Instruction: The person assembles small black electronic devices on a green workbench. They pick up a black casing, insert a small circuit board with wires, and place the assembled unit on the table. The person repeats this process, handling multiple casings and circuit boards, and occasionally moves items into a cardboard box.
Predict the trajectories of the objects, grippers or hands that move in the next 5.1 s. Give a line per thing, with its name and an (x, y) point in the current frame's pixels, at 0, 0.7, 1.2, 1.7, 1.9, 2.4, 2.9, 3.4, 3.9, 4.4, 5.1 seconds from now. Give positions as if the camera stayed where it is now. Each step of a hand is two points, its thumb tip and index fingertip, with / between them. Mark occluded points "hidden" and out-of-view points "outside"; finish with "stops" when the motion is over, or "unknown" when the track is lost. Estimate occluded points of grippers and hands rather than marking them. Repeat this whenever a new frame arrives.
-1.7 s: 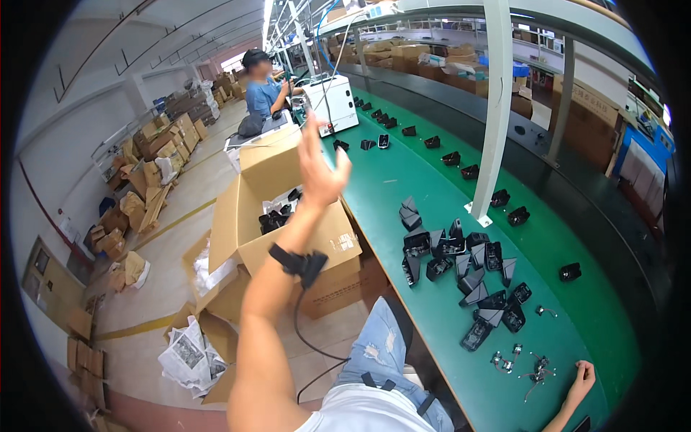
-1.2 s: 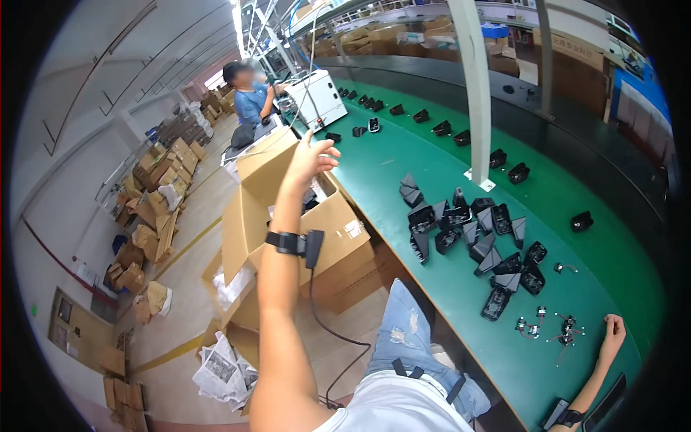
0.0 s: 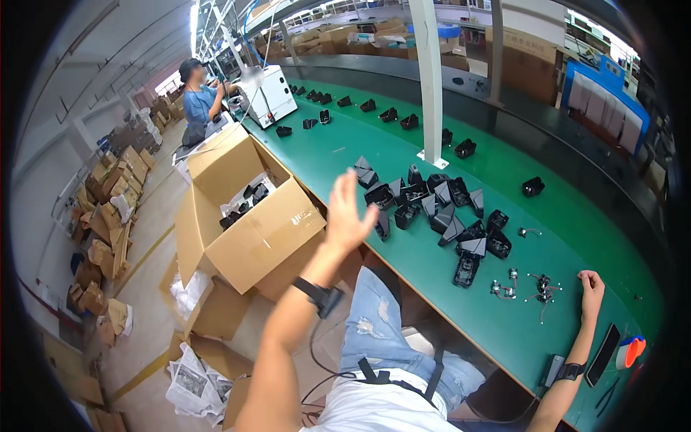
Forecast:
black plastic casing: (382, 226) (382, 226) (385, 225) (533, 279) (546, 270) (542, 278) (537, 271) (538, 249) (542, 249) (547, 248) (555, 249)
left hand: (371, 207)/(348, 172) (393, 235)/(383, 201) (403, 231)/(393, 209) (534, 304)/(542, 268) (547, 295)/(553, 264) (543, 303)/(556, 264) (534, 295)/(543, 264) (534, 275)/(539, 261) (534, 274)/(538, 264) (536, 256)/(542, 250) (535, 283)/(539, 249)
right hand: (585, 272)/(581, 276) (582, 275)/(580, 277) (552, 282)/(557, 269) (544, 287)/(550, 277) (550, 279)/(554, 270) (560, 271)/(559, 268) (551, 266)/(548, 269) (550, 267)/(552, 267) (545, 273)/(550, 260) (541, 276)/(544, 270) (555, 271)/(557, 268)

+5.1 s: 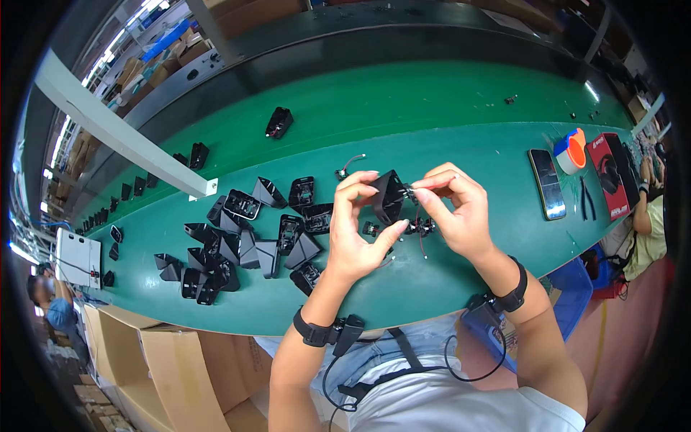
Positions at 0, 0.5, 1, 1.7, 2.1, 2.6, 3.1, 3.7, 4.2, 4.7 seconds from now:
black plastic casing: (389, 197) (392, 200) (396, 203) (405, 209) (399, 211) (343, 112) (327, 114) stops
black plastic casing: (301, 192) (301, 192) (301, 192) (301, 192) (301, 192) (312, 185) (314, 202) (319, 230) (352, 245) (360, 234)
small circuit board with wires: (341, 173) (341, 173) (341, 173) (341, 173) (341, 173) (341, 173) (341, 173) (360, 220) (361, 253) (368, 238)
left hand: (404, 225)/(374, 189) (413, 233)/(382, 224) (405, 225)/(384, 212) (409, 229)/(396, 193) (406, 229)/(395, 190) (344, 204)/(323, 184) (331, 195)/(322, 191) (306, 194)/(329, 186) (350, 204)/(357, 186) (347, 195)/(364, 199)
right hand: (417, 195)/(416, 189) (408, 211)/(410, 205) (412, 213)/(404, 209) (420, 202)/(407, 212) (418, 205)/(401, 213) (346, 133)/(346, 118) (354, 173)/(344, 166) (379, 212)/(374, 204) (375, 248)/(375, 242) (382, 237)/(383, 231)

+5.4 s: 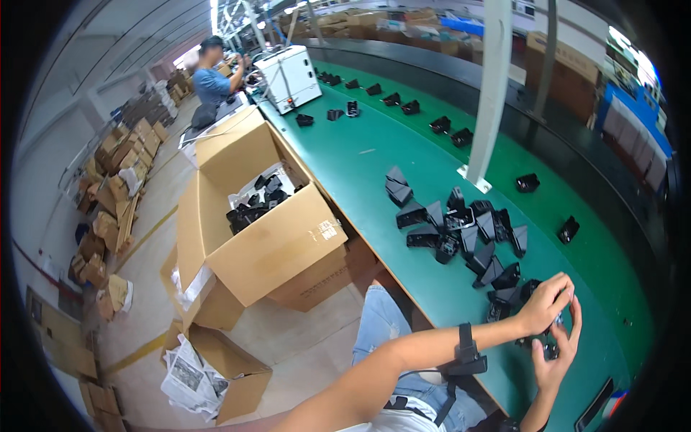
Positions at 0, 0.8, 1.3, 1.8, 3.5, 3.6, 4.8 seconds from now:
black plastic casing: (555, 315) (592, 259) (587, 243) stops
black plastic casing: (530, 287) (530, 287) (548, 294) (567, 301) (563, 323) (562, 322) (568, 322)
small circuit board with wires: hidden hidden hidden hidden (578, 327) (578, 326) (563, 337)
left hand: (569, 291)/(565, 297) (549, 306)/(552, 277) (551, 294)/(558, 271) (563, 312)/(575, 285) (565, 333)/(569, 316) (564, 335)/(568, 318) (571, 314)/(580, 299)
right hand: (541, 340)/(551, 325) (592, 267)/(598, 259) (612, 265)/(621, 261) (621, 302)/(632, 302) (583, 323)/(588, 317) (583, 323)/(588, 317) (563, 340)/(579, 326)

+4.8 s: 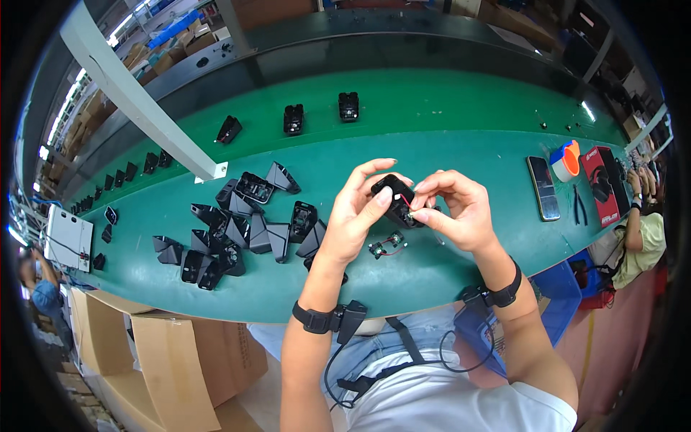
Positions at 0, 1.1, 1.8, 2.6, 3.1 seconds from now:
black plastic casing: (397, 200) (405, 197) (410, 194) stops
small circuit board with wires: (411, 215) (412, 187) stops
left hand: (391, 191)/(392, 163) (419, 216)/(392, 192) (407, 206)/(400, 167) (401, 210)/(398, 170) (395, 213)/(406, 175)
right hand: (416, 215)/(417, 187) (423, 189)/(428, 185) (427, 183)/(434, 186) (421, 188)/(430, 189) (419, 191)/(425, 186)

